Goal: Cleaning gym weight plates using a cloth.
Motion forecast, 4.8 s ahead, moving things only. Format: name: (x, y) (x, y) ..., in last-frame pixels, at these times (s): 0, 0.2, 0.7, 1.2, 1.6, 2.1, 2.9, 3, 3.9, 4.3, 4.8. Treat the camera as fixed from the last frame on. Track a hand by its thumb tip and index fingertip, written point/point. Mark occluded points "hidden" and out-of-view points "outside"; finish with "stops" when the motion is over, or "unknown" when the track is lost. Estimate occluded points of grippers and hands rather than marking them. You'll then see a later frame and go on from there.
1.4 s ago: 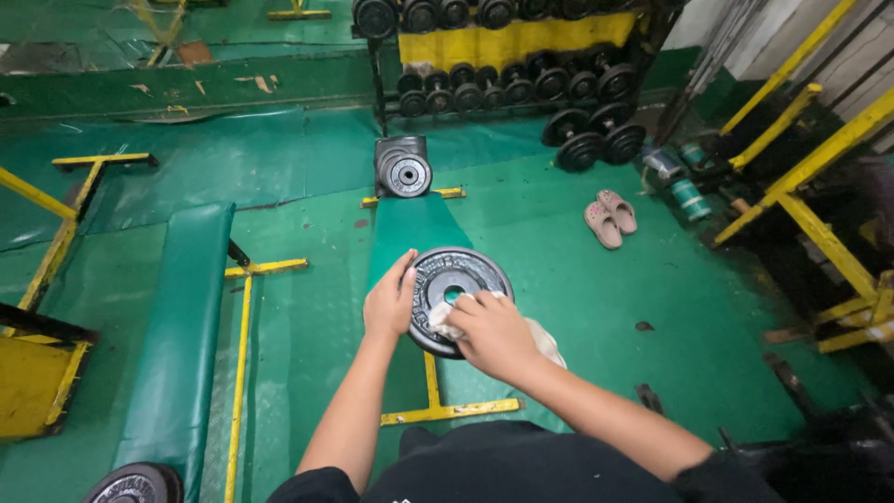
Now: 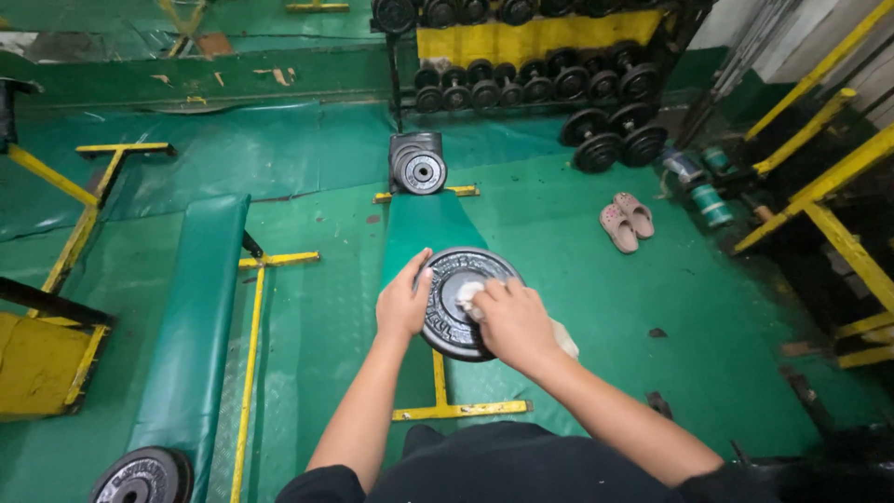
off-white cloth: (474, 299) (448, 288) (477, 256) (481, 315) (515, 299) (500, 279) (525, 307) (522, 293) (456, 324) (519, 293) (475, 274)
right hand: (486, 322)/(478, 305) (457, 305)/(449, 293) (490, 266)/(486, 256) (490, 338)/(484, 319) (446, 289)/(438, 274) (510, 292)/(505, 277) (447, 297)/(441, 285) (447, 279)/(443, 269) (470, 341)/(461, 331) (451, 277)/(450, 269) (476, 289)/(482, 280)

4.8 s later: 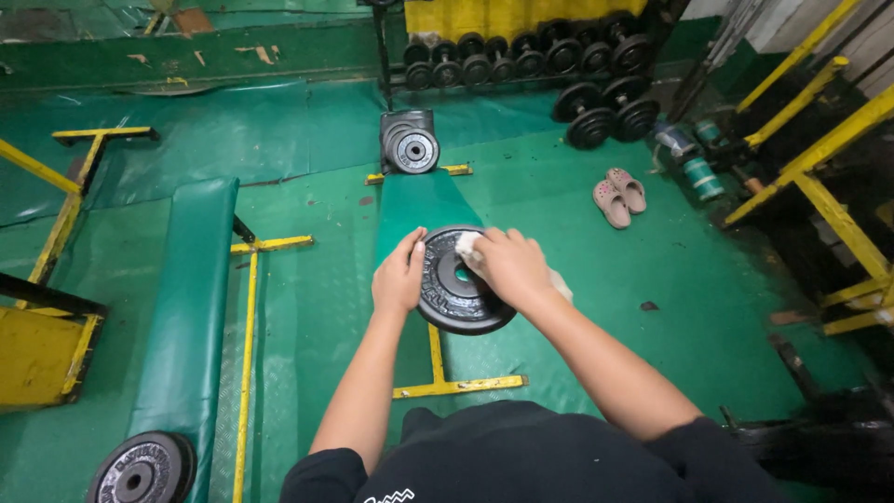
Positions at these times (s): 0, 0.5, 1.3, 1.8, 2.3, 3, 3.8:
black round weight plate: (465, 278) (467, 275) (468, 275) (464, 277) (453, 322) (302, 373) (316, 333)
off-white cloth: (471, 247) (453, 289) (496, 278) (510, 283) (502, 320) (342, 322) (425, 261)
left hand: (419, 243)/(421, 228) (421, 244)/(421, 228) (432, 252)/(420, 227) (433, 248)/(419, 228) (414, 292)/(405, 278) (243, 382)/(281, 343) (254, 338)/(296, 308)
right hand: (472, 263)/(478, 254) (466, 310)/(457, 293) (486, 295)/(523, 249) (498, 276)/(525, 271) (492, 329)/(510, 300) (353, 343)/(360, 289) (428, 286)/(449, 270)

